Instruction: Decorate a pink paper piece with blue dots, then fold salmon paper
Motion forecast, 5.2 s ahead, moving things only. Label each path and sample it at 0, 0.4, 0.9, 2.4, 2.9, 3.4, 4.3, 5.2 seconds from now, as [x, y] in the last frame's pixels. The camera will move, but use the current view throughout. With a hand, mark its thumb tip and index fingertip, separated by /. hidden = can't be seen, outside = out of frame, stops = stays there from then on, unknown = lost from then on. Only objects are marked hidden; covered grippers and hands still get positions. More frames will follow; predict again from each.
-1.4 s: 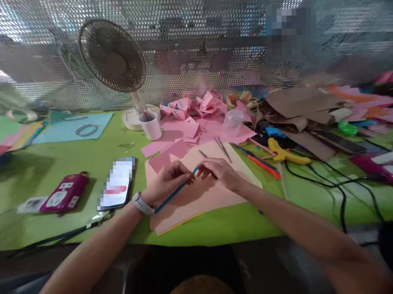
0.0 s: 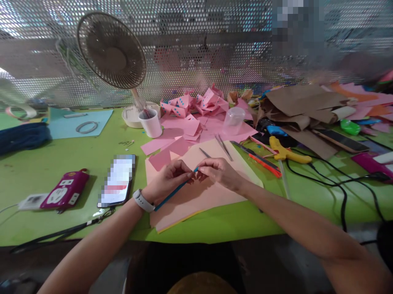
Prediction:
black-handled scissors: [206, 154] [206, 154] [206, 154] [206, 154] [206, 154] [206, 154] [206, 154] [213, 162]
left hand: [194, 175]/[190, 175] [194, 174]/[190, 175] [194, 174]/[190, 175] [194, 175]/[190, 176] [194, 175]/[190, 176] [195, 175]/[190, 176] [196, 171]/[196, 179] [189, 166]/[190, 173]
right hand: [198, 170]/[195, 173] [198, 170]/[195, 173] [197, 170]/[195, 173] [199, 166]/[197, 174] [198, 170]/[196, 173] [198, 171]/[196, 174] [199, 171]/[195, 175] [218, 169]/[220, 162]

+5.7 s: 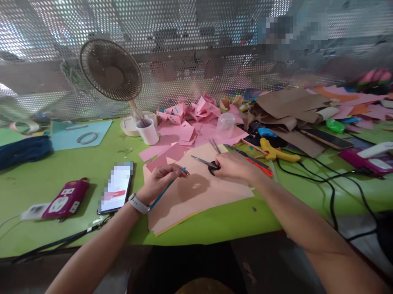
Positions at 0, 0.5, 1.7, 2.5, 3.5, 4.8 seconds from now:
blue paper strip: [167, 188] [164, 183] [162, 183] stops
black-handled scissors: [208, 164] [199, 161] [197, 175] [197, 175] [197, 175] [201, 162]
left hand: [182, 171]/[185, 177] [175, 164]/[180, 170] [172, 163]/[177, 166] [172, 164]/[177, 166] [172, 164]/[177, 166] [171, 160]/[175, 164]
right hand: [217, 171]/[219, 169] [199, 167]/[206, 170] [194, 187]/[204, 180] [193, 187]/[204, 180] [192, 189]/[204, 181] [195, 169]/[205, 171]

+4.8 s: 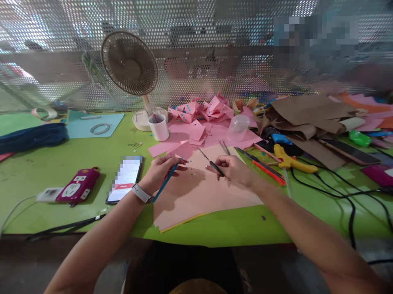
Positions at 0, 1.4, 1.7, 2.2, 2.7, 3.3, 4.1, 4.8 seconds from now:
blue paper strip: [166, 179] [213, 146] stops
black-handled scissors: [212, 163] [240, 133] [256, 112] [281, 94] [248, 131] [231, 150] [228, 147] [228, 147]
right hand: [205, 170]/[215, 173] [233, 132]/[237, 143] [249, 110]/[253, 124] [272, 97]/[274, 116] unknown

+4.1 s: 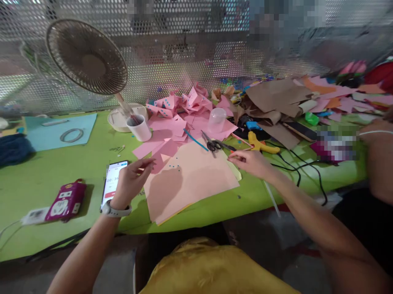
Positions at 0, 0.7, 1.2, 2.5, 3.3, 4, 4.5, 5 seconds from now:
yellow hot glue gun: [258, 145] [258, 145] [258, 145] hidden [211, 138] [230, 142] [217, 156] [213, 163]
notched pink paper piece: [162, 156] [162, 156] [162, 156] [162, 156] [160, 156] [196, 159] [196, 154] [196, 156]
left hand: [154, 165]/[155, 160] [158, 177]/[163, 173] [159, 175]/[163, 171] [138, 174]/[137, 173] [150, 165]/[149, 165] [189, 168]/[188, 163] [183, 164]/[183, 155] [184, 164]/[184, 156]
right hand: [229, 159]/[229, 160] [207, 159]/[207, 162] [204, 162]/[203, 165] unknown

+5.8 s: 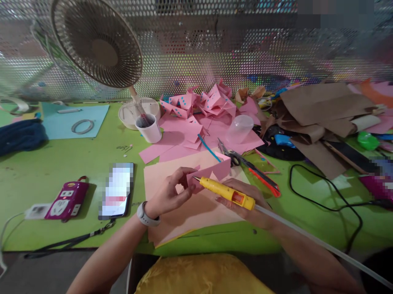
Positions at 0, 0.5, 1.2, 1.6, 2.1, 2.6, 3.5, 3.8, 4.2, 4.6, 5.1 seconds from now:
yellow hot glue gun: [228, 193] [227, 194] [225, 195] [246, 193] [316, 181] [293, 173] [287, 170] stops
notched pink paper piece: [209, 173] [209, 171] [210, 172] [207, 173] [205, 169] [194, 158] [165, 157] [163, 158] [157, 155] [162, 158] [161, 158]
metal tweezers: [223, 150] [223, 150] [223, 150] [223, 150] [223, 150] [223, 150] [225, 156] [234, 142] [231, 170] [236, 158] [219, 160]
left hand: [194, 187]/[197, 172] [194, 186]/[197, 171] [195, 187]/[198, 171] [194, 184]/[196, 169] [191, 181]/[187, 164] [181, 172]/[179, 154] [153, 172]/[149, 158] [150, 174]/[146, 159] [145, 173]/[140, 159] [149, 174]/[146, 160] [149, 174]/[146, 159]
right hand: [218, 202]/[216, 193] [219, 203]/[219, 193] [221, 202]/[219, 194] [232, 197]/[233, 189] [302, 186]/[306, 183] [293, 181]/[297, 166] [228, 169]/[231, 172] [253, 152]/[254, 157] [231, 159]/[239, 162] [214, 164]/[220, 171] [204, 164]/[207, 165]

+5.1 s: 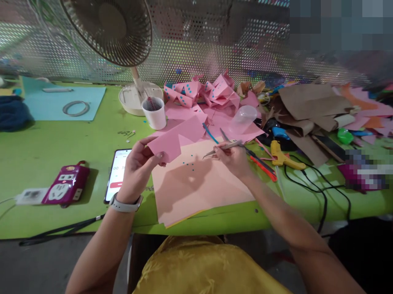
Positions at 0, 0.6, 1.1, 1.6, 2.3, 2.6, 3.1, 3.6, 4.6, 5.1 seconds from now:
notched pink paper piece: [176, 139] [176, 140] [177, 140] [178, 140] [180, 141] [183, 143] [199, 153] [198, 160] [197, 164] [196, 166]
metal tweezers: [223, 148] [220, 153] [214, 157] [214, 156] [216, 153] [218, 154] [217, 155] [218, 157] stops
tiny blue paper dot: [192, 156] [192, 156] [192, 156] [192, 156] [191, 155] [194, 160] [186, 162] [186, 161] [186, 162] hidden
left hand: [164, 154]/[159, 140] [164, 152]/[160, 140] [165, 152]/[161, 140] [166, 154]/[162, 141] [168, 153]/[164, 142] [174, 155]/[169, 144] [188, 165]/[187, 155] [189, 167]/[189, 157] [190, 169]/[191, 160] [187, 163]/[190, 161]
right hand: [214, 148]/[216, 150] [205, 151]/[205, 149] [202, 156]/[201, 153] [202, 155]/[200, 153] [205, 151]/[203, 151] [212, 149]/[210, 150] [206, 151]/[205, 152] [206, 152]/[204, 153] [205, 153]/[203, 154] [204, 156]/[201, 158]

